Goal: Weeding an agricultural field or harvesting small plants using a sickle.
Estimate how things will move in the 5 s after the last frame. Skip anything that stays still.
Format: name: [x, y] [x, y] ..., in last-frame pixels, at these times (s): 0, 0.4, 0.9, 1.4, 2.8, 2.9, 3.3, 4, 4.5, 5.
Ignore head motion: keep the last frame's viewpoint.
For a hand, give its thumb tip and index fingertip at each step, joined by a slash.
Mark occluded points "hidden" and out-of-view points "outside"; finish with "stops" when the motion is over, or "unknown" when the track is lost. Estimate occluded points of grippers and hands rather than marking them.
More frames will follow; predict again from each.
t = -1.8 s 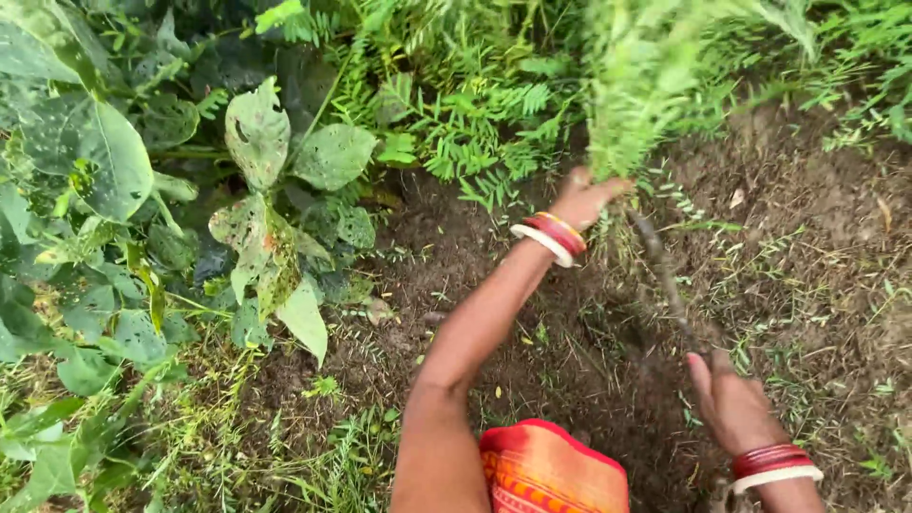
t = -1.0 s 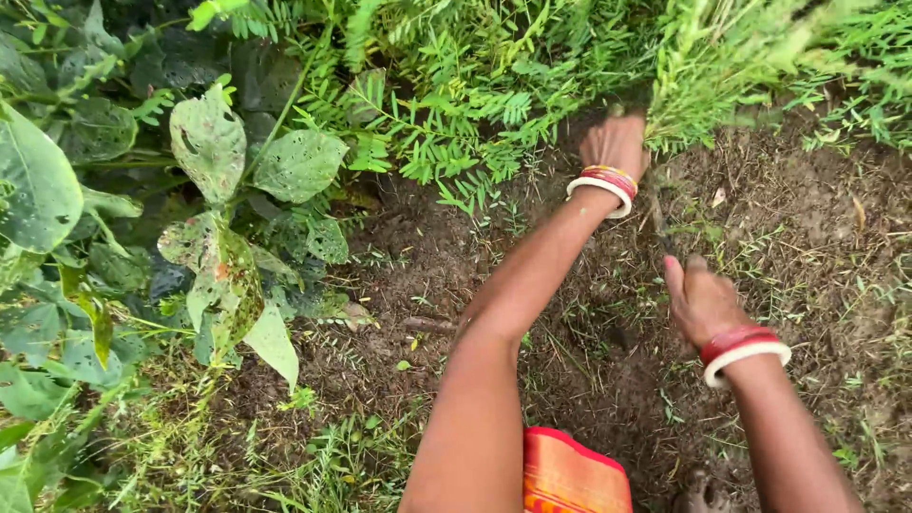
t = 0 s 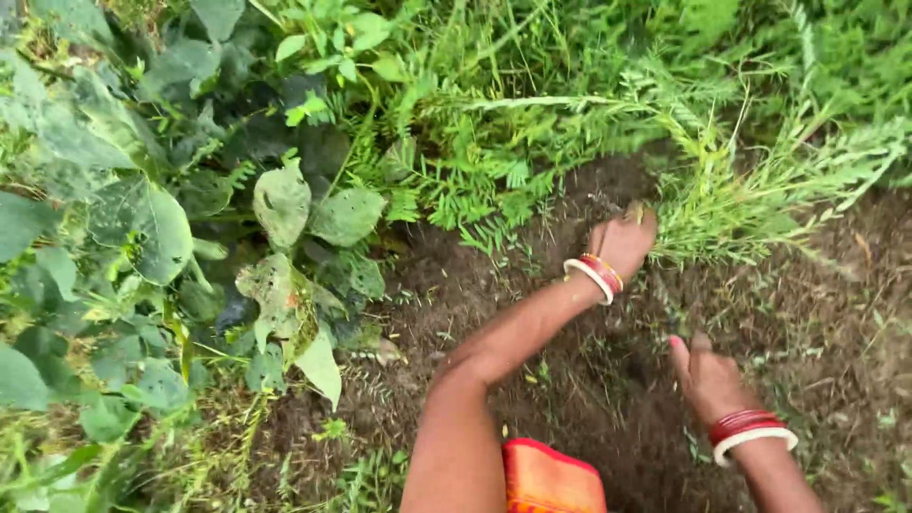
curved sickle with dark handle: [665, 296] [654, 293] [755, 287] [681, 241] [682, 245] [647, 223] [606, 209] [655, 302] [578, 232] [577, 304]
bunch of long green weeds: [727, 200] [729, 195] [673, 112] [732, 118] [537, 110] [574, 110] [606, 100] [614, 192] [539, 100] [578, 108]
left hand: [636, 229]/[641, 214] [634, 243]/[648, 214] [625, 220]/[619, 207] [656, 195]/[659, 166] [560, 189]/[541, 175] [590, 183]/[549, 151] [581, 162]/[566, 126] [538, 276]/[534, 272] [532, 186]/[518, 168] [534, 206]/[528, 191]
right hand: [677, 338]/[697, 343] [668, 344]/[684, 344] [769, 358]/[777, 384] [697, 271]/[707, 287] [697, 303]/[704, 313] [668, 268]/[675, 286] [614, 239]/[628, 254] [673, 363]/[693, 366] [594, 264]/[609, 262] [626, 357]/[625, 349]

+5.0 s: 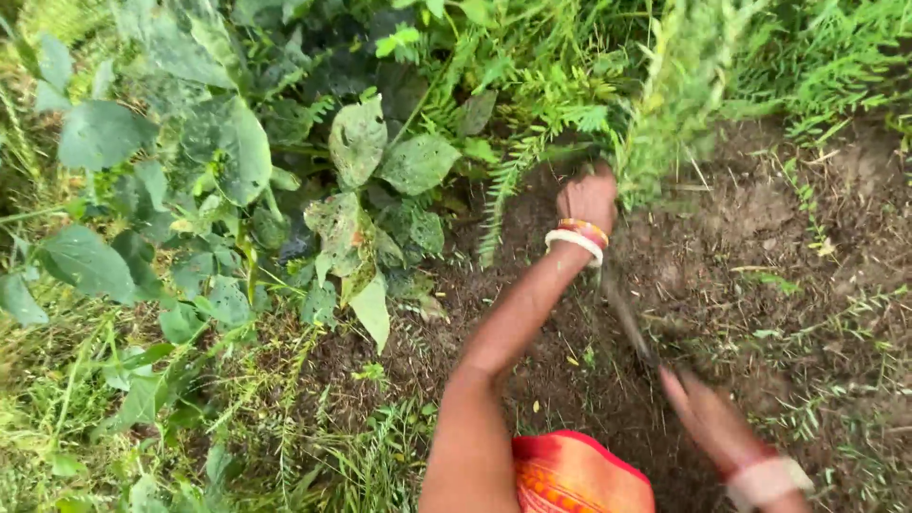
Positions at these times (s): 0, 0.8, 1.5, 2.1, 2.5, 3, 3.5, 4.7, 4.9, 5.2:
curved sickle with dark handle: [624, 313] [602, 294] [706, 213] [651, 154] [683, 272] [606, 173] [615, 246] [545, 151] [560, 210] [549, 189]
bunch of long green weeds: [667, 107] [554, 121] [596, 56] [668, 77] [672, 115] [600, 49] [642, 68] [550, 64] [560, 70] [553, 71]
left hand: [596, 205]/[594, 188] [559, 201]/[560, 199] [593, 123]/[582, 129] [634, 113]/[620, 77] [606, 183]/[592, 159] [594, 117]/[547, 78] [590, 143]/[581, 100] [524, 129]/[499, 95] [526, 142]/[504, 108] [524, 142]/[508, 107]
right hand: [669, 379]/[667, 370] [636, 357]/[647, 361] [719, 281]/[727, 294] [649, 172]/[670, 183] [696, 326]/[719, 337] [621, 203]/[638, 217] [636, 307]/[648, 300] [544, 173]/[562, 181] [572, 235]/[588, 232] [564, 209]/[584, 216]

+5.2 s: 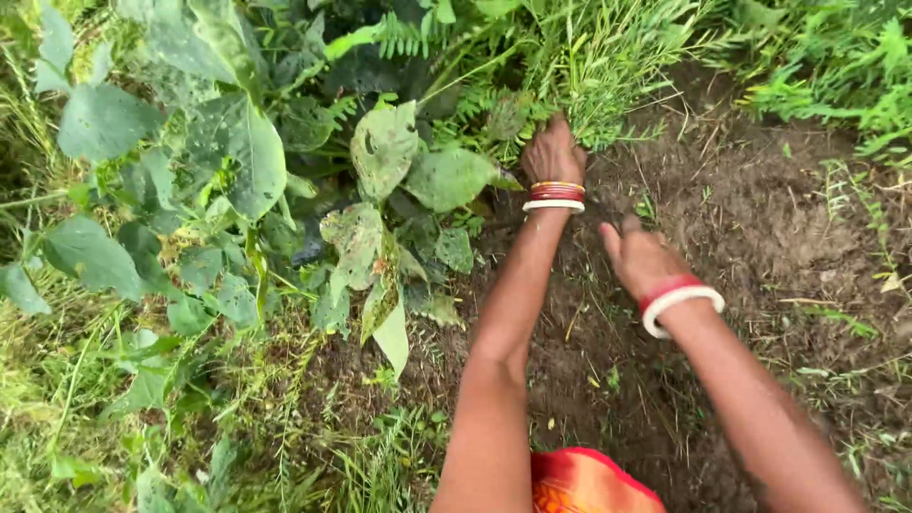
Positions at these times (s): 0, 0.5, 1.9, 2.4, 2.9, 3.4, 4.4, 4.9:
curved sickle with dark handle: [596, 202] [730, 320] [574, 240] [810, 366] [890, 270] outside outside outside
bunch of long green weeds: [613, 64] [732, 189] [624, 85] [820, 279] [543, 310] hidden hidden hidden
left hand: [569, 143]/[556, 102] [629, 259]/[632, 211] [552, 183]/[536, 142] [685, 312]/[713, 271] [474, 416]/[450, 377] unknown
right hand: [612, 227]/[632, 234] [733, 353]/[746, 371] [584, 283]/[612, 284] [800, 408]/[835, 416] [908, 355]/[906, 367] outside outside outside

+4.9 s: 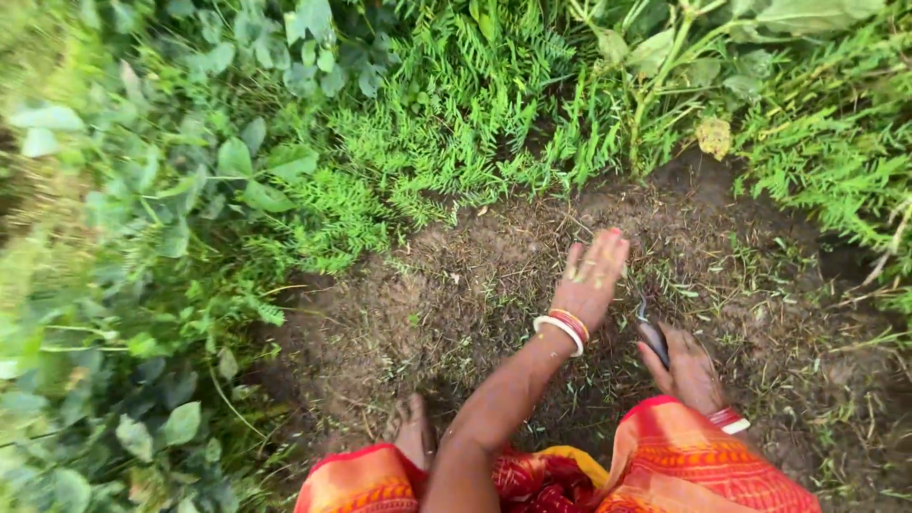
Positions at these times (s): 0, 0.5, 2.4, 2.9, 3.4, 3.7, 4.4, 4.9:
curved sickle with dark handle: [640, 299] [635, 231] hidden hidden [751, 239] [689, 222] [665, 136] [671, 157]
bunch of short feathery weeds: hidden hidden [650, 61] [650, 61] [643, 34] [607, 59] [596, 55] [610, 50]
left hand: [596, 282]/[628, 242] [465, 240]/[472, 229] [664, 184]/[664, 179] [683, 123]/[631, 107] [696, 118]/[670, 110] [658, 120]/[637, 124] [643, 117]/[626, 138] [637, 130]/[631, 134]
right hand: [646, 348]/[662, 323] [642, 308]/[664, 288] unknown

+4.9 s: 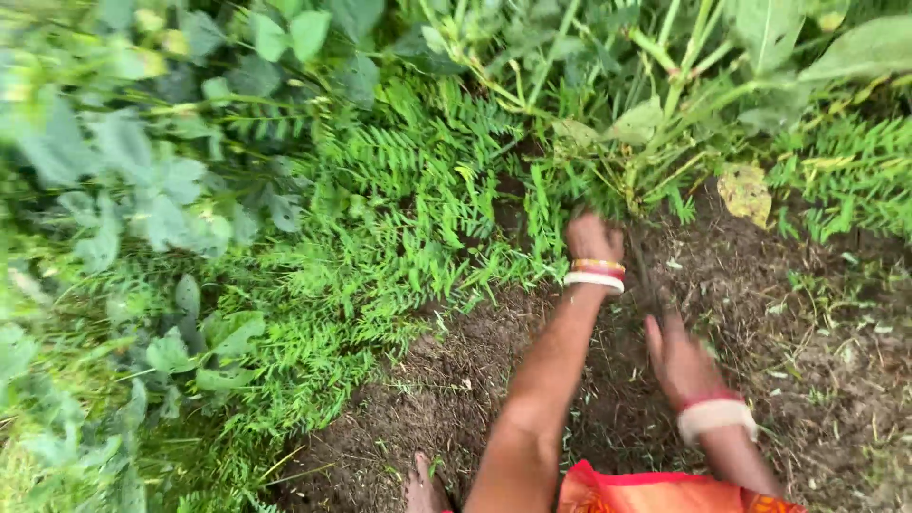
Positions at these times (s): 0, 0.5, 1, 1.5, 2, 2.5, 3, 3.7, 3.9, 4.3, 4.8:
curved sickle with dark handle: [643, 271] [671, 385] [625, 342] [623, 410] [584, 351] [602, 428] [659, 339] [603, 258] [606, 291] [594, 301] [656, 378]
bunch of short feathery weeds: [577, 185] [509, 298] [595, 257] [574, 302] [556, 270] [598, 284] [561, 266] [598, 192] [609, 207] [608, 224] [479, 293]
left hand: [608, 231]/[601, 234] [492, 334]/[491, 333] [604, 292]/[584, 291] [556, 313]/[559, 293] [545, 295]/[530, 298] [558, 295]/[554, 296] [567, 293]/[555, 296] [585, 225]/[575, 196] [568, 229]/[565, 206] [568, 239]/[561, 236] [505, 328]/[507, 325]
right hand: [652, 335]/[669, 328] [689, 481]/[702, 483] [633, 401]/[644, 413] [632, 418]/[635, 420] [597, 401]/[608, 399] [617, 444]/[620, 423] [664, 424]/[670, 440] [612, 291]/[625, 306] [615, 337]/[626, 347] [610, 351]/[619, 360] [656, 484]/[670, 481]

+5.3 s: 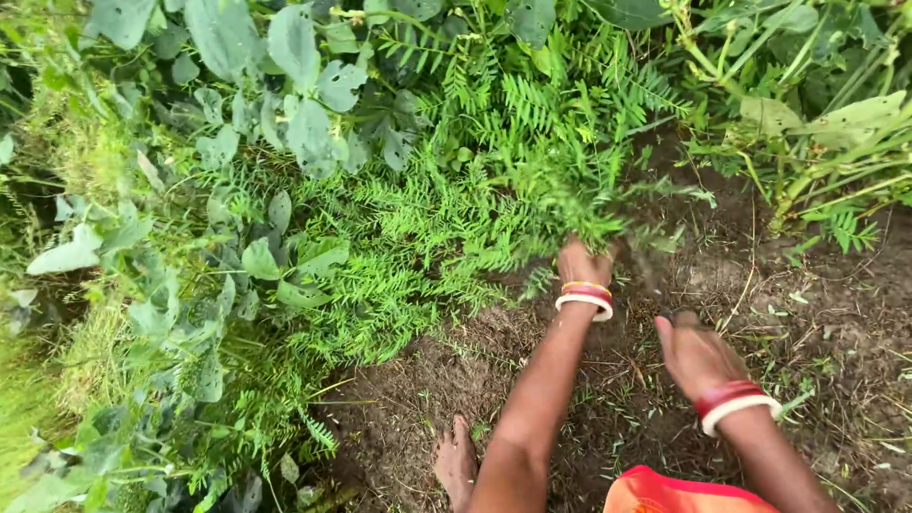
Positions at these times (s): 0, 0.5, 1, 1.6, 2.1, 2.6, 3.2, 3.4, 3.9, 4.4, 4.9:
curved sickle with dark handle: [648, 278] [645, 307] [691, 335] [632, 298] [632, 278] [631, 257] [583, 250] [591, 277] [614, 321] [636, 330] [700, 286]
bunch of short feathery weeds: [581, 202] [602, 219] [523, 264] [613, 213] [762, 367] [507, 179] [558, 159] [553, 159] [566, 204] [617, 208] [580, 163]
left hand: [610, 250]/[590, 247] [600, 264]/[589, 254] [563, 303]/[557, 314] [602, 275]/[585, 259] [658, 364]/[670, 317] [540, 219]/[526, 215] [551, 213]/[537, 203] [546, 226]/[532, 216] [564, 273]/[547, 263] [607, 288]/[595, 283] [588, 222]/[586, 238]
right hand: [667, 323]/[682, 340] [666, 360]/[678, 371] [727, 421]/[741, 427] [646, 326]/[662, 335] [739, 456]/[746, 448] [655, 325]/[664, 341] [594, 280]/[608, 294] [612, 320]/[620, 354] [645, 371]/[651, 377] [675, 391]/[682, 389] [764, 376]/[767, 383]

